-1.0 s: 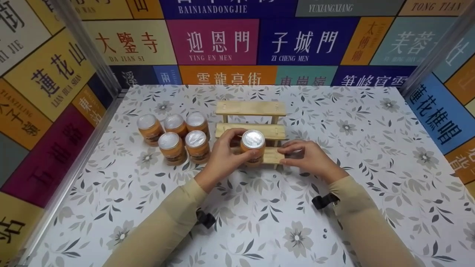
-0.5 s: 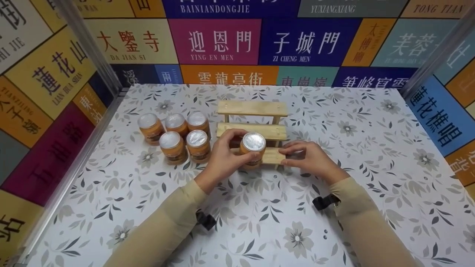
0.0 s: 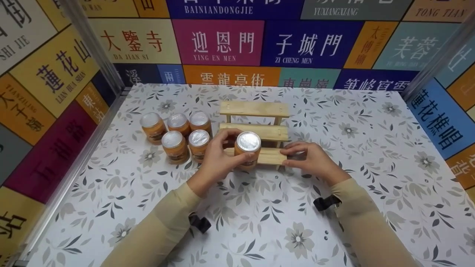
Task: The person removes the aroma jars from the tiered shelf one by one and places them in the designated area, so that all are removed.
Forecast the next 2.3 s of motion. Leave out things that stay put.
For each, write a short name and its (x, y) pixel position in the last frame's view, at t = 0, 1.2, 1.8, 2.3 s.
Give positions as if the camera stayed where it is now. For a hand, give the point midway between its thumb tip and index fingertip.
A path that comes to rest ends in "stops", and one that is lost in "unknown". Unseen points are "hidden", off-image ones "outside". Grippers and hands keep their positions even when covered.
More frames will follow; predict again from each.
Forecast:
orange aroma jar with silver lid: (247, 150) (158, 123) (140, 128) (146, 142)
left hand: (253, 140) (159, 111) (142, 116) (147, 130)

